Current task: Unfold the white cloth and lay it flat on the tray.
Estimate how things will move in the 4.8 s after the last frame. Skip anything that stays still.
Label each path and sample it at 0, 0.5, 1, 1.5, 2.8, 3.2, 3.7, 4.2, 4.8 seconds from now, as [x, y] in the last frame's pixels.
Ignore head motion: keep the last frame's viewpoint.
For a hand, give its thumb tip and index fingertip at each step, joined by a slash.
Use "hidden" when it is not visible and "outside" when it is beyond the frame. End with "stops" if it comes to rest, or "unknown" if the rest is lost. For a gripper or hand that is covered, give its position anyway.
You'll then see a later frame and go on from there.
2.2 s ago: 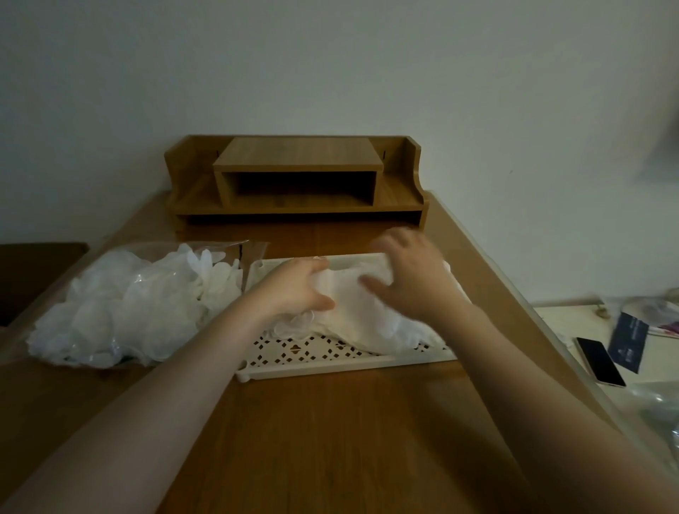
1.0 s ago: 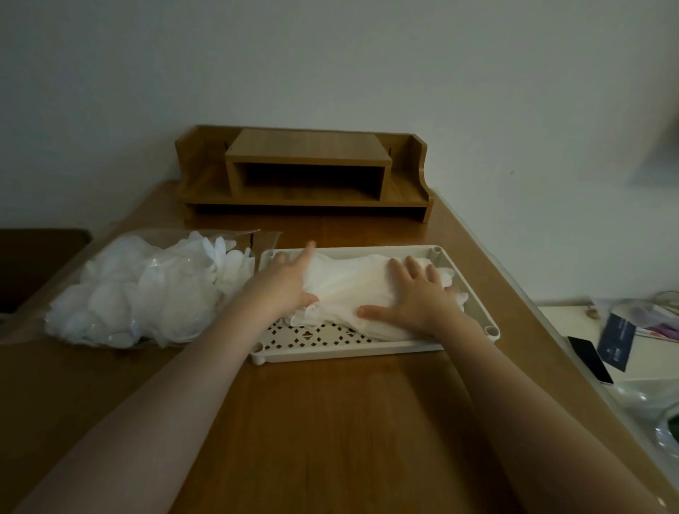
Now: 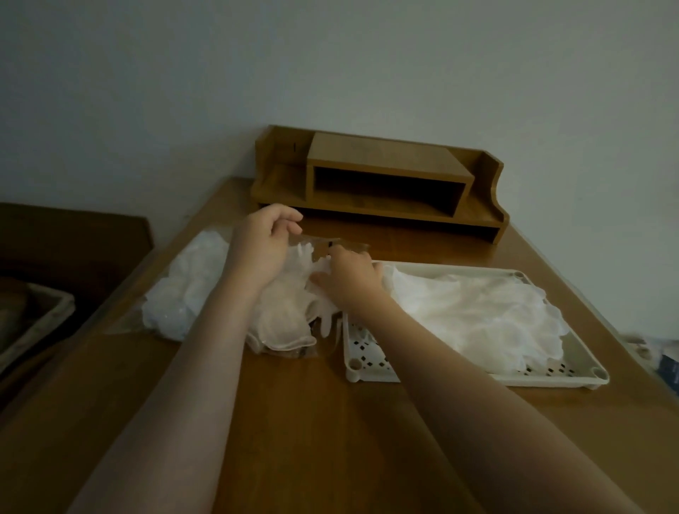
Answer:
white disposable glove: [313, 278] [321, 280] [334, 278] [330, 283] [464, 277] [480, 287] [500, 286] [599, 286] [613, 331]
left hand: [281, 215]/[302, 213] [339, 251]/[338, 241] [342, 259]/[337, 277] [324, 257]/[322, 274] [464, 216]/[451, 191] [448, 178]/[451, 196] [452, 159]/[446, 186] [425, 181]/[469, 225] [485, 279]/[489, 290]
right hand: [312, 272]/[325, 261] [334, 242]/[326, 246] [357, 242]/[351, 237] [350, 263]/[348, 260] [478, 188]/[446, 201] [455, 241]/[447, 249] [452, 244]/[459, 258] [535, 221]/[551, 238] [547, 268]/[501, 289]

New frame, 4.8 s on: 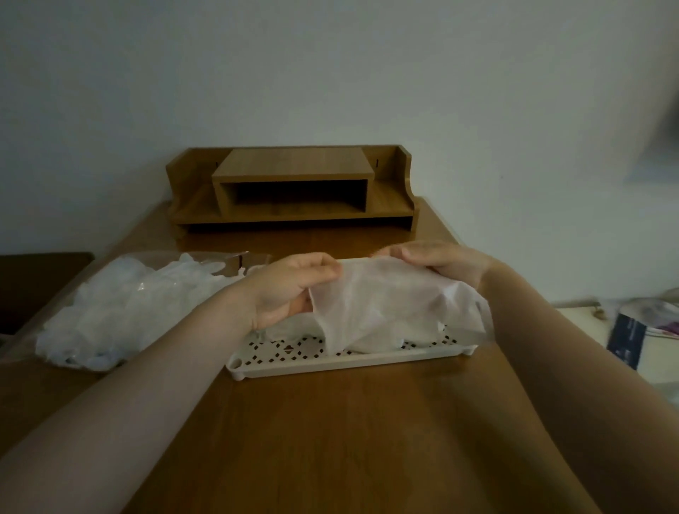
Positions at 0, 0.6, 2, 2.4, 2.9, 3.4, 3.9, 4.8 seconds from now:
white disposable glove: [398, 300] [362, 299] [336, 309] stops
white disposable glove: hidden hidden [211, 300] [195, 297] [193, 300] [198, 293] [218, 278] [253, 278]
left hand: [343, 268]/[345, 278] [309, 288]/[313, 246] [211, 237]/[229, 232] [219, 265]/[230, 258] [218, 297]/[215, 293] [220, 302]/[233, 295] [222, 289]/[229, 301] [283, 304]/[291, 288]
right hand: [375, 251]/[352, 276] [382, 269]/[382, 260] [239, 280]/[237, 287] [234, 281]/[235, 284] [208, 312]/[221, 317] [225, 262]/[225, 272] [275, 244]/[268, 247] [299, 188]/[283, 194]

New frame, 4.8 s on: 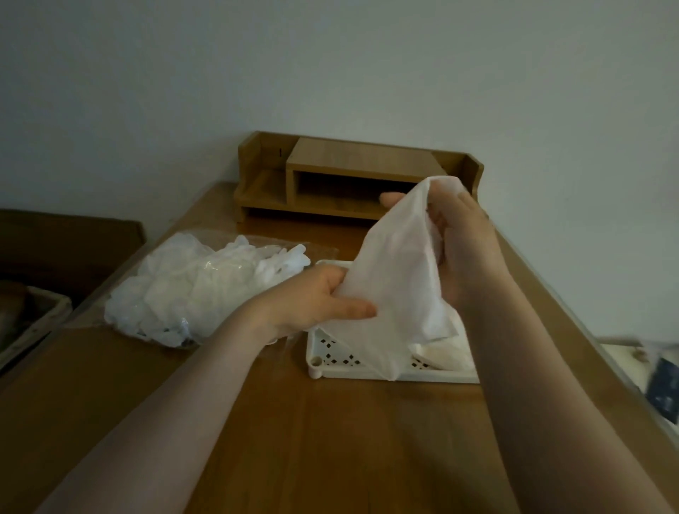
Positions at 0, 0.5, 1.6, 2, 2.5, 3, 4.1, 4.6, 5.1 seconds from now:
white disposable glove: [398, 281] [477, 304] [463, 314] [456, 318] [424, 325] [424, 325] [424, 325] [424, 325] hidden
white disposable glove: hidden hidden hidden hidden hidden [281, 305] [360, 274] [397, 284] [458, 307]
left hand: [379, 307]/[387, 291] [389, 262]/[391, 265] [440, 308]/[422, 291] [420, 325]/[410, 282] [405, 292]/[396, 260] [297, 235]/[318, 236] [333, 238]/[335, 265] [333, 225]/[337, 231] [400, 272]/[420, 253]
right hand: [420, 188]/[398, 191] [540, 222]/[516, 236] [487, 306]/[445, 262] [410, 314]/[403, 281] [404, 291]/[423, 265] [284, 308]/[296, 314] [382, 242]/[384, 244] [429, 244]/[415, 250] [492, 274]/[467, 284]

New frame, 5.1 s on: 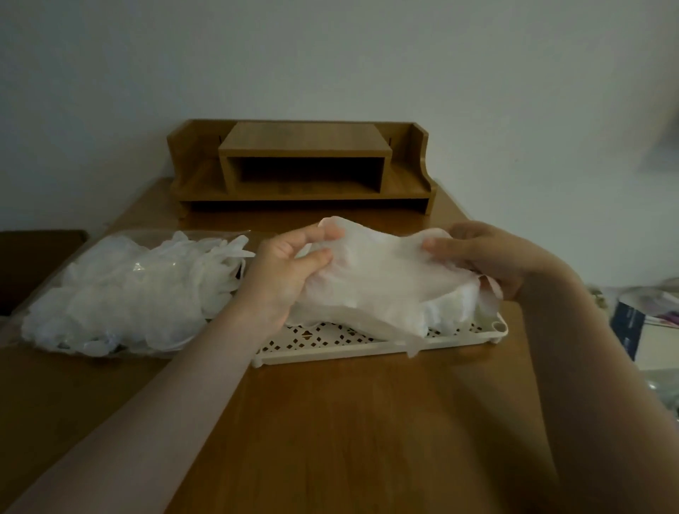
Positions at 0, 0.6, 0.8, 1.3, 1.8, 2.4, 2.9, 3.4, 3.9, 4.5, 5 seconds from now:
white disposable glove: [387, 278] [390, 278] [385, 283] [366, 287] [373, 292] stops
white disposable glove: hidden hidden hidden hidden hidden [208, 270] [201, 231] [258, 253] [225, 262] [239, 255] [258, 274]
left hand: [330, 249]/[344, 227] [340, 271]/[331, 221] [338, 278]/[325, 228] [319, 288]/[304, 252] [283, 221]/[277, 202] [181, 191]/[200, 192] [238, 231]/[226, 238] [236, 250]/[231, 239] [223, 188]/[243, 179] [233, 190]/[243, 169] [260, 213]/[283, 224]
right hand: [416, 240]/[399, 253] [426, 240]/[433, 247] [423, 237]/[426, 214] [362, 317]/[382, 253] [291, 275]/[301, 240] [232, 245]/[238, 243] [236, 188]/[229, 196] [310, 210]/[300, 213] [241, 213]/[240, 244] [272, 189]/[279, 212] [279, 166]/[276, 180]

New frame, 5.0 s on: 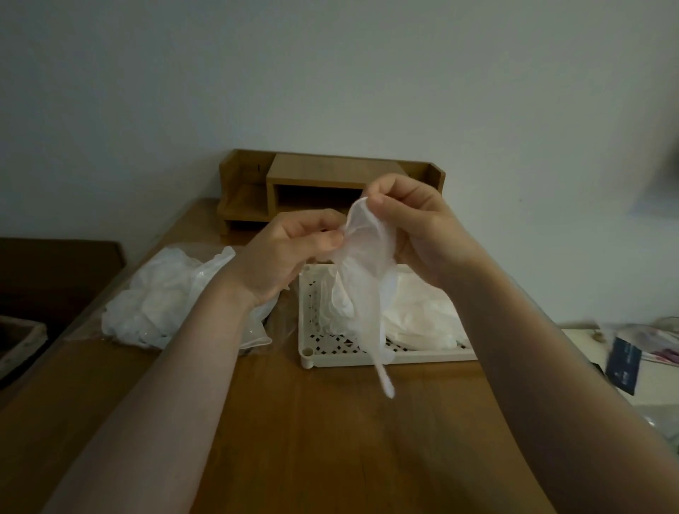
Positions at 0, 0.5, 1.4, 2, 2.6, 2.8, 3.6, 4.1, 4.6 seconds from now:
white disposable glove: [367, 276] [379, 331] [425, 300] [440, 207] [409, 300] [400, 300] [412, 311] stops
white disposable glove: hidden hidden hidden hidden hidden hidden hidden [263, 287] [275, 252]
left hand: [353, 232]/[365, 242] [399, 255]/[390, 270] [387, 237]/[394, 245] [391, 202]/[396, 204] [358, 306]/[355, 305] [368, 303]/[349, 305] [286, 237]/[295, 246] [253, 223]/[264, 227] [294, 261]/[286, 242]
right hand: [363, 198]/[367, 209] [393, 241]/[400, 247] [422, 278]/[409, 290] [456, 199]/[455, 197] [423, 288]/[418, 299] [401, 323]/[421, 292] [315, 285]/[316, 249] [287, 267]/[282, 249] [297, 219]/[284, 223]

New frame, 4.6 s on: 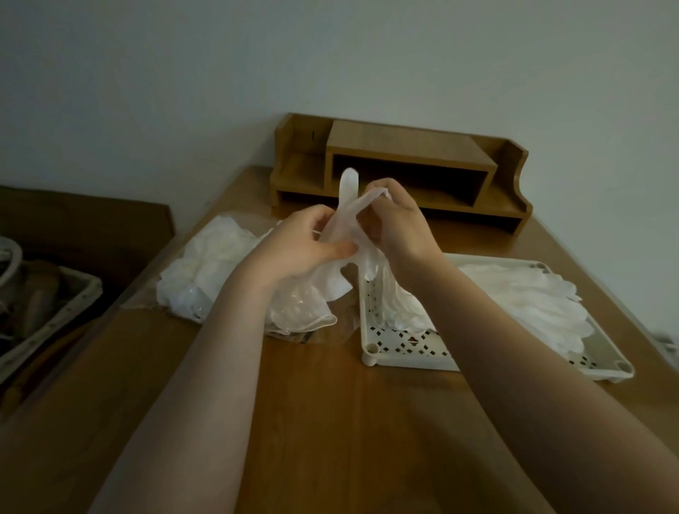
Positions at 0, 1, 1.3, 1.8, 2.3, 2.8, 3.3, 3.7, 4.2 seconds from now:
white disposable glove: [345, 233] [437, 283] [508, 294] [496, 302] [486, 307] [476, 305] [503, 310] stops
white disposable glove: hidden hidden hidden hidden hidden hidden hidden [301, 301] [328, 277]
left hand: [362, 244]/[352, 221] [431, 244]/[420, 221] [459, 273]/[452, 250] [453, 264]/[445, 269] [449, 239]/[450, 234] [449, 325]/[421, 265] [419, 240]/[414, 215] [326, 200]/[337, 200] [348, 199]/[359, 203]
right hand: [371, 195]/[356, 199] [452, 252]/[436, 255] [565, 242]/[544, 241] [538, 250]/[542, 272] [524, 256]/[531, 232] [471, 335]/[483, 275] [429, 267]/[435, 260] [312, 306]/[335, 326] [362, 234]/[356, 251]

